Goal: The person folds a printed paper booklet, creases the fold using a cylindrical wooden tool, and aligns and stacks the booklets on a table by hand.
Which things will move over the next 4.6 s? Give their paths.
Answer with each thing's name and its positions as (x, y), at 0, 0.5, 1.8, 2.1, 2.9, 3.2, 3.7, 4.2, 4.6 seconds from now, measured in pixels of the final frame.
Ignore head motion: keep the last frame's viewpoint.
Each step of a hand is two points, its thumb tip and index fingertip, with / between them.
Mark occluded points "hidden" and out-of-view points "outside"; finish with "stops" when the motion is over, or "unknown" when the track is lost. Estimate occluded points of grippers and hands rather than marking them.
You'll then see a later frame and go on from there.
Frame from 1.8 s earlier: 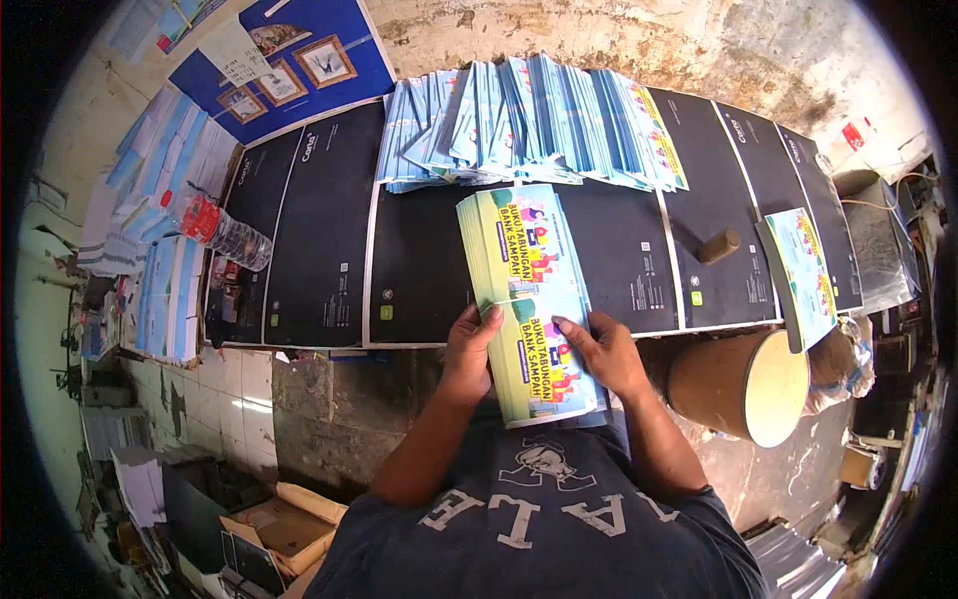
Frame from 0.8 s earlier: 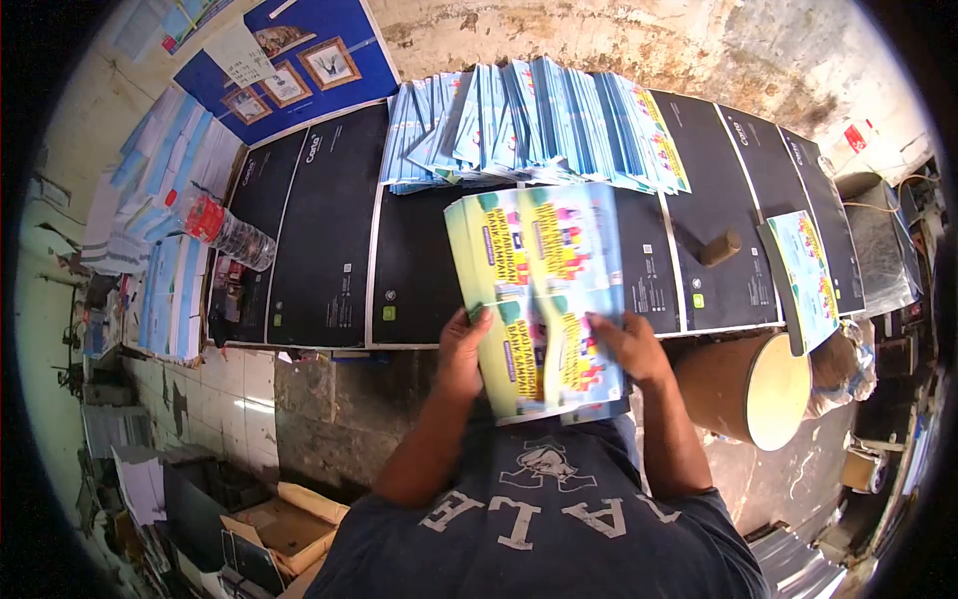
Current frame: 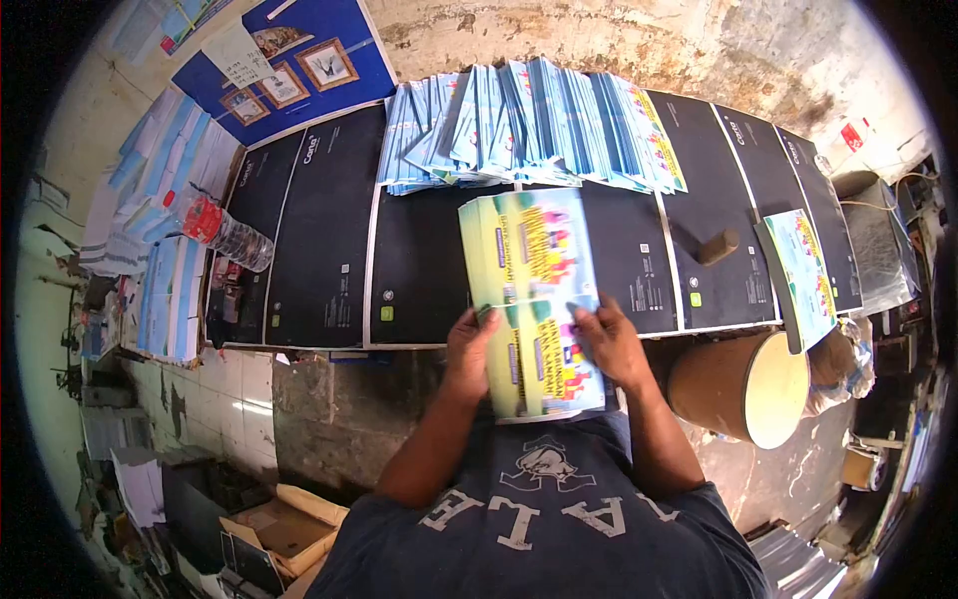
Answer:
stack of colorful folded booklets: (534, 302) (532, 300) (528, 301) (530, 294) (533, 290) (541, 292) (535, 291) (535, 286) (545, 285)
left hand: (495, 311)/(502, 298) (487, 309)/(494, 299) (493, 303)/(502, 292) (469, 302)/(481, 290) (468, 297)/(484, 286) (466, 298)/(479, 286) (462, 296)/(481, 288) (483, 290)/(493, 282) (491, 296)/(496, 286)
right hand: (577, 310)/(574, 315) (579, 314)/(576, 322) (558, 329)/(567, 322) (589, 318)/(593, 312) (590, 318)/(589, 305) (595, 320)/(591, 312) (587, 315)/(587, 304) (570, 323)/(572, 298) (563, 309)/(582, 260)

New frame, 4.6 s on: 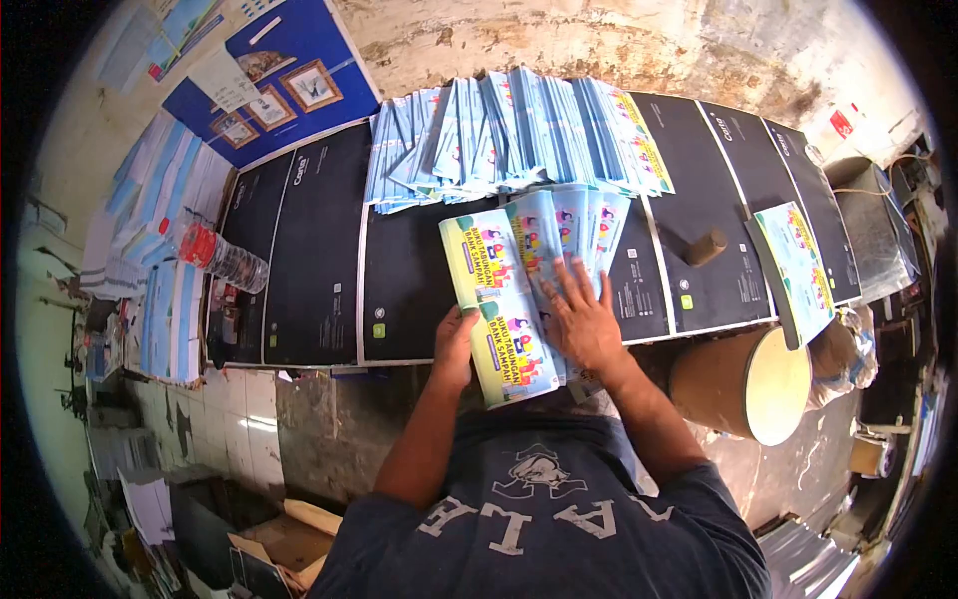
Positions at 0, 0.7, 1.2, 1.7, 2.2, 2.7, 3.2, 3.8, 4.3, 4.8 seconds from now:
stack of colorful folded booklets: (531, 297) (503, 288) (514, 287) (524, 283) (523, 288) (524, 290) (522, 285) (512, 286) (515, 287) (523, 288)
left hand: (478, 311)/(483, 300) (439, 302)/(447, 289) (462, 294)/(453, 272) (485, 286)/(478, 268) (498, 291)/(506, 294) (467, 292)/(476, 288) (472, 294)/(450, 261) (417, 298)/(400, 260) (421, 291)/(398, 257) (459, 285)/(461, 270)
right hand: (551, 320)/(567, 270) (551, 303)/(557, 277) (550, 292)/(550, 284) (545, 293)/(553, 301) (541, 294)/(543, 295) (537, 302)/(549, 290) (534, 305)/(544, 286) (537, 303)/(545, 287) (540, 301)/(551, 288) (533, 304)/(549, 292)

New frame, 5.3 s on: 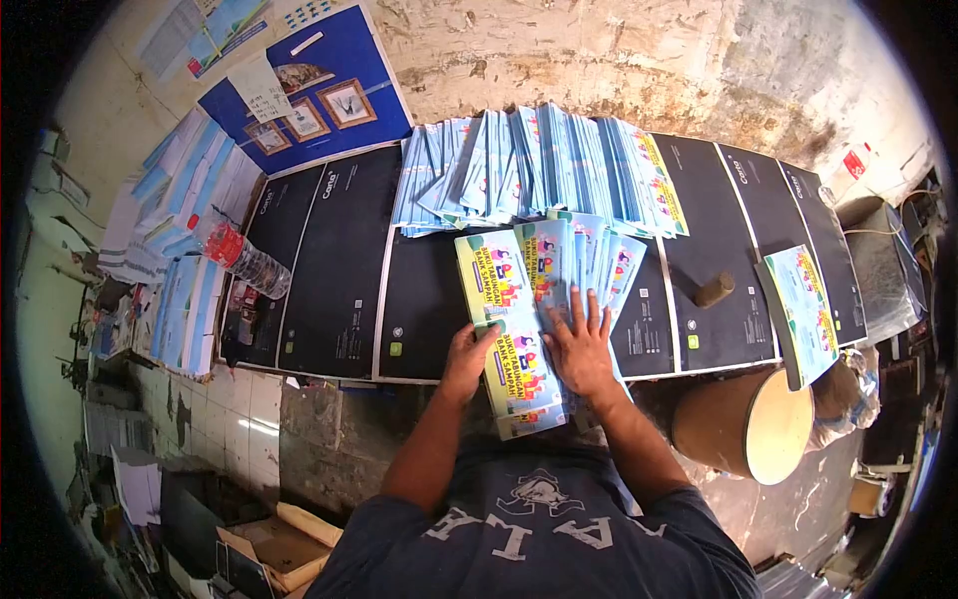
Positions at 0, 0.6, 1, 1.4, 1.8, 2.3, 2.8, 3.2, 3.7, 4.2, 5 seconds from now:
left hand: (499, 327)/(502, 321) (481, 315)/(489, 314) (489, 308)/(511, 314) (495, 308)/(516, 311) (446, 310)/(455, 308) (493, 315)/(495, 312) (451, 310)/(463, 312) (511, 317)/(510, 313) (499, 310)/(503, 309) (452, 311)/(455, 294) (496, 311)/(473, 276)
right hand: (547, 336)/(560, 298) (544, 332)/(560, 325) unknown

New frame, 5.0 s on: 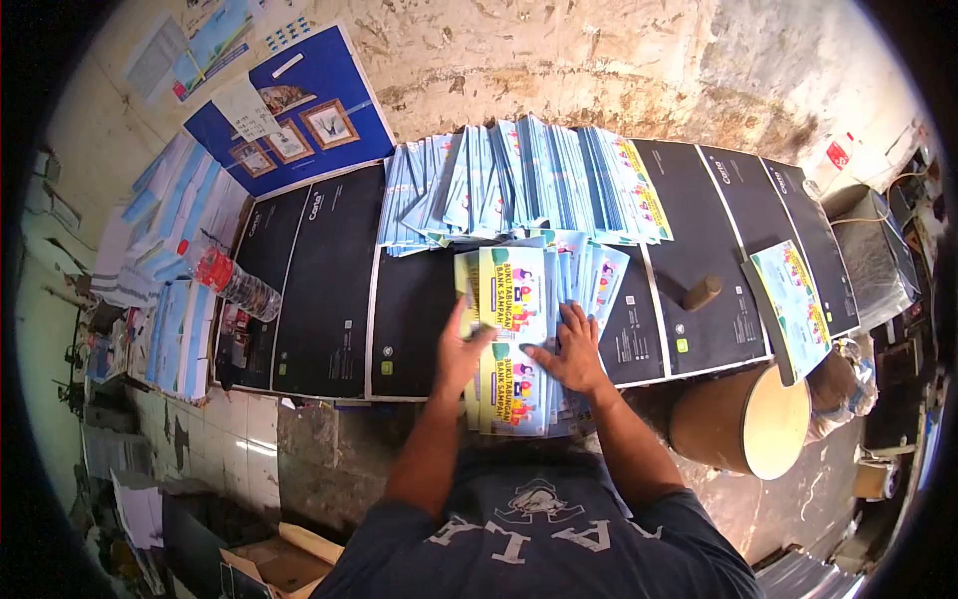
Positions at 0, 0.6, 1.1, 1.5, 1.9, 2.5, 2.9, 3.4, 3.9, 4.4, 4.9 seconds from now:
stack of colorful folded booklets: (528, 335) (517, 336) (518, 337) (519, 337) (525, 335) (521, 338) (519, 338) (512, 339) (487, 340) (482, 344) (482, 330)
left hand: (484, 326)/(460, 293) (433, 329)/(440, 319) (455, 341)/(467, 330) (454, 343)/(469, 325) (483, 332)/(489, 329) (468, 330)/(471, 332) (447, 342)/(441, 317) (480, 347)/(459, 311) (462, 348)/(452, 314) (486, 354)/(475, 323) (479, 345)/(471, 322)
right hand: (532, 348)/(556, 334) (536, 341)/(554, 333) (544, 337)/(548, 336) (547, 335)/(544, 335) (541, 339)/(545, 338) (528, 345)/(547, 334) (525, 360)/(555, 334) (549, 279)/(588, 263) (515, 356)/(541, 345) (467, 295)/(467, 270) (490, 365)/(487, 334)

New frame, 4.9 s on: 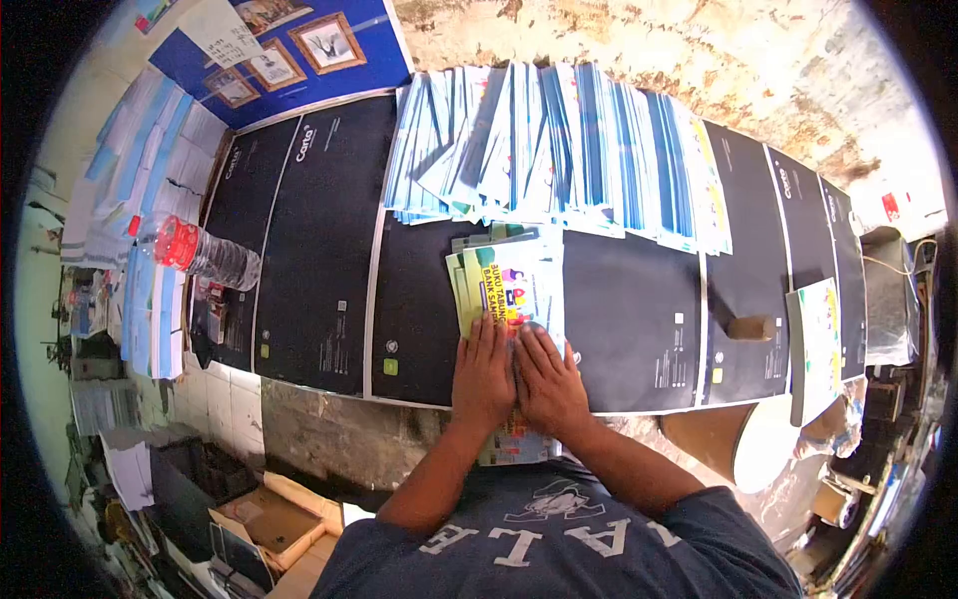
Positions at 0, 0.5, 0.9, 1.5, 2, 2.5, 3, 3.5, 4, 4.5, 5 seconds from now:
stack of colorful folded booklets: (512, 337) (501, 354) (502, 333) (574, 347) (583, 365) (577, 371) (559, 368) (579, 362) (561, 354) (554, 357) (562, 350)
left hand: (508, 356)/(498, 323) (470, 378)/(454, 345) (483, 393)/(426, 352) (555, 384)/(558, 318) (566, 399)/(577, 323) (562, 390)/(556, 363) (499, 378)/(494, 355) (497, 364)/(487, 342) (492, 378)/(485, 316) (463, 388)/(456, 336) (471, 385)/(442, 320)
right hand: (518, 381)/(518, 343) (501, 368)/(541, 342) (530, 371)/(555, 318) (623, 382)/(626, 315) (599, 403)/(628, 328) (602, 390)/(612, 366) (606, 387)/(617, 362) (668, 375)/(675, 357) (662, 420)/(671, 327) (620, 368)/(632, 349) (636, 388)/(679, 329)

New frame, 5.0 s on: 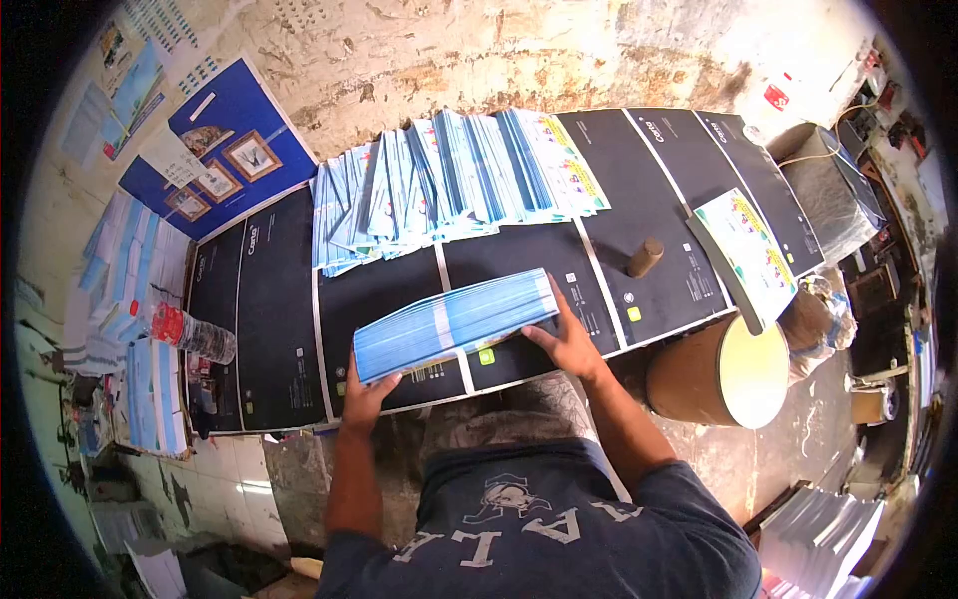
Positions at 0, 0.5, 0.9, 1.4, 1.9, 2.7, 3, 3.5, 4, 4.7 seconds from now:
stack of colorful folded booklets: (454, 325) (471, 350) (452, 350) (463, 338) (440, 328) (437, 372) (442, 379) (401, 335) (401, 331) (412, 344)
left hand: (398, 378)/(364, 333) (414, 382)/(397, 358) (398, 371)/(386, 347) (407, 362)/(399, 347) (443, 371)/(454, 363) (449, 416)/(450, 420) (449, 409)/(449, 412) (418, 365)/(423, 362) (417, 366)/(421, 359) (431, 381)/(445, 363)
right hand: (524, 335)/(548, 276) (564, 339)/(553, 309) (392, 401)/(364, 343) (494, 351)/(476, 310) (448, 361)/(456, 333) (378, 344)/(371, 293) (373, 322)/(373, 279) (364, 331)/(364, 283) (406, 386)/(396, 338) (433, 353)/(436, 329)

